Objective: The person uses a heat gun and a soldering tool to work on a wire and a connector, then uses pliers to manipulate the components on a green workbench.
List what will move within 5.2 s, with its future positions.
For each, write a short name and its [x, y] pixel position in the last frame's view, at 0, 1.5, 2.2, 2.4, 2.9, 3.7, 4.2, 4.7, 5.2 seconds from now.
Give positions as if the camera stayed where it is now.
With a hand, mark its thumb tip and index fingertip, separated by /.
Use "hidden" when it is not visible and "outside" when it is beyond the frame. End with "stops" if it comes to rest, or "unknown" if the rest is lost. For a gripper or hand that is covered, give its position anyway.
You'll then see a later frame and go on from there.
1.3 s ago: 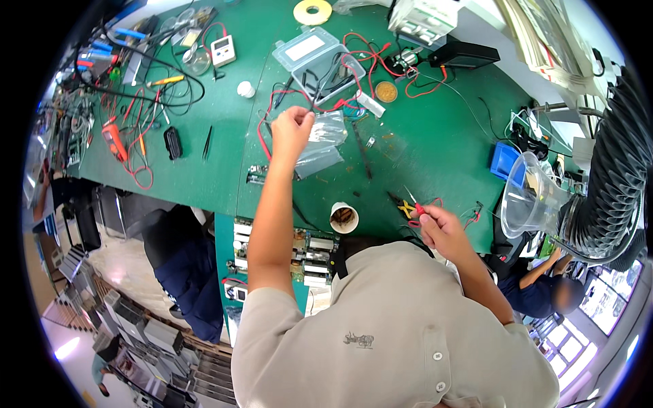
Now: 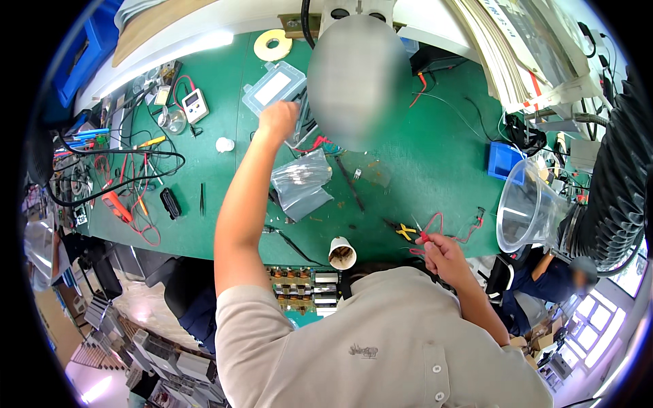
red test probe with lead: [424, 238] [444, 272] [472, 295] [471, 298] [438, 212] [443, 194] stops
black heat-shrink tube: hidden [439, 262] [468, 285] [469, 290] [420, 301] [372, 320] [373, 313] [377, 285] [386, 278]
yellow and black pliers: [402, 230] [402, 230] [402, 230] [402, 230] [402, 230] [398, 227] [405, 208] [416, 286] [435, 318]
left hand: [294, 110]/[294, 111] [436, 269]/[436, 269] [465, 294]/[465, 292] [466, 298]/[466, 296] [417, 308]/[420, 299] [366, 327]/[370, 316] [365, 320]/[369, 308] [379, 283]/[381, 271] [399, 288]/[405, 282]
right hand: [427, 243]/[418, 244] [448, 281]/[437, 285] [474, 304]/[464, 306] [473, 306]/[463, 309] [439, 220]/[439, 214] [397, 238]/[404, 218] [402, 214]/[410, 201] [410, 281]/[400, 275] [428, 314]/[412, 312]

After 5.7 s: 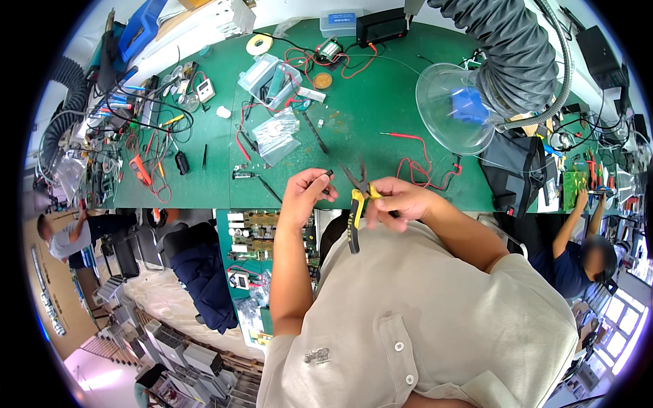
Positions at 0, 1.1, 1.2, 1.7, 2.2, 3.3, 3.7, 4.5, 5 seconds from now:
black heat-shrink tube: [329, 174] [323, 191] [325, 192] [337, 192] [335, 196] [332, 184] [331, 184] [333, 186] [339, 188]
yellow and black pliers: [362, 197] [348, 195] [347, 196] [357, 189] [354, 188] [348, 183] [349, 185] [347, 190] [347, 190]
left hand: [325, 177]/[332, 179] [331, 190]/[328, 181] [333, 191]/[328, 181] [342, 192]/[339, 187] [341, 188]/[340, 185] [341, 181]/[335, 177] [339, 182]/[333, 176] [338, 188]/[333, 181] [343, 190]/[337, 183]
right hand: [379, 204]/[357, 208] [346, 210]/[329, 178] [350, 205]/[332, 172] [356, 194]/[341, 169] [357, 195]/[348, 175] [342, 193]/[357, 191] [348, 199]/[358, 199] [345, 197]/[345, 196] [345, 199]/[347, 192]

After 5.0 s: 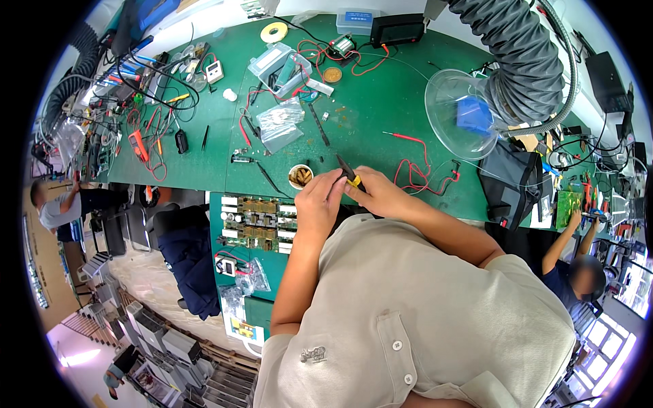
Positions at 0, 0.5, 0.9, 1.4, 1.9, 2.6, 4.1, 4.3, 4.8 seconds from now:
red test probe with lead: [406, 137] [406, 137] [406, 137] [406, 137] [406, 137] [406, 137] [387, 152] [407, 169] [430, 189]
black heat-shrink tube: [340, 177] [334, 180] [329, 183] [330, 184] [325, 189] hidden [324, 176] [348, 171] [363, 161]
yellow and black pliers: [351, 176] [349, 182] [346, 179] [346, 178] [343, 178] [350, 156] [359, 150] stops
left hand: [344, 180]/[338, 172] [340, 182]/[334, 175] [335, 183]/[330, 176] [337, 183]/[331, 177] [333, 184]/[327, 180] [308, 199]/[306, 195] [315, 175]/[330, 171] [339, 169]/[351, 167] [359, 163]/[364, 162]
right hand: [344, 190]/[347, 185] [340, 194]/[346, 195] [335, 187]/[337, 182] [337, 187]/[347, 185] [334, 187]/[339, 185] [345, 164]/[356, 161] [388, 159]/[387, 151] [402, 177]/[401, 169] [418, 199]/[418, 187]

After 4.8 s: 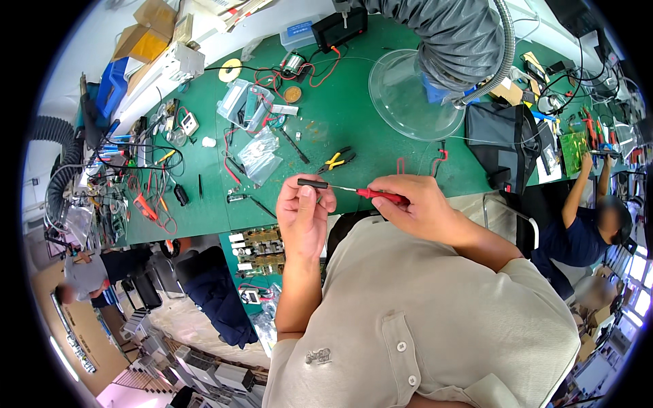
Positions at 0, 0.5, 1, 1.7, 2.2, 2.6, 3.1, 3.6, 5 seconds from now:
red test probe with lead: [377, 195] [370, 198] [356, 208] [354, 200] [344, 210] [355, 201] [347, 193] [349, 200] [281, 257]
black heat-shrink tube: [312, 184] [335, 196] [334, 199] [330, 189] [331, 200] [331, 185] [336, 183] hidden [259, 246]
left hand: [307, 188]/[315, 184] [329, 199]/[332, 191] [316, 193]/[331, 190] [321, 183]/[334, 185] [314, 188]/[328, 194] [337, 184]/[343, 189] [326, 170]/[337, 173] [336, 179]/[348, 187] [248, 245]/[261, 237]
right hand: [380, 203]/[377, 191] [372, 207]/[368, 197] [356, 215]/[359, 217] [351, 205]/[358, 211] [347, 210]/[348, 228] [354, 202]/[353, 215] [350, 198]/[352, 208] [348, 196]/[342, 204] [272, 259]/[276, 263]

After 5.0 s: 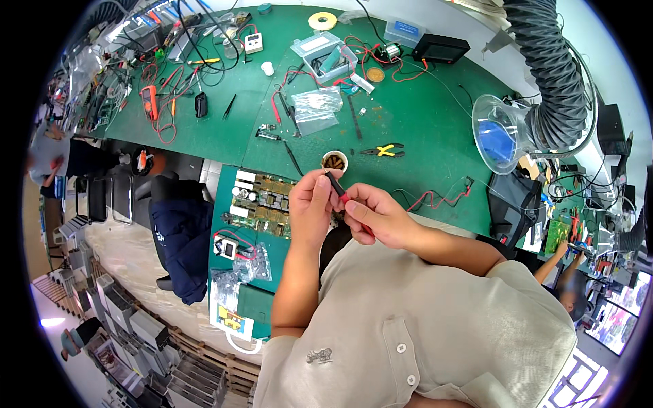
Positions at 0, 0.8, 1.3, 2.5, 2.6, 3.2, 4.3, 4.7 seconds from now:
red test probe with lead: [351, 206] [332, 201] [317, 200] [295, 231] [292, 235] [256, 221] [306, 163] [327, 156]
black heat-shrink tube: [335, 184] [319, 183] [305, 195] [279, 223] [278, 227] [240, 207] [311, 136] [330, 129]
black heat gun: hidden hidden hidden outside outside outside [498, 129] [541, 126]
left hand: [323, 177]/[339, 175] [323, 192]/[330, 191] [313, 204]/[321, 198] [295, 233]/[297, 225] [294, 236]/[296, 227] [260, 228]/[263, 211] [311, 179]/[304, 178] [334, 171]/[325, 169]
right hand: [349, 204]/[346, 210] [330, 202]/[332, 206] [317, 211]/[309, 183] outside outside outside [465, 172]/[465, 141] [470, 177]/[472, 146]

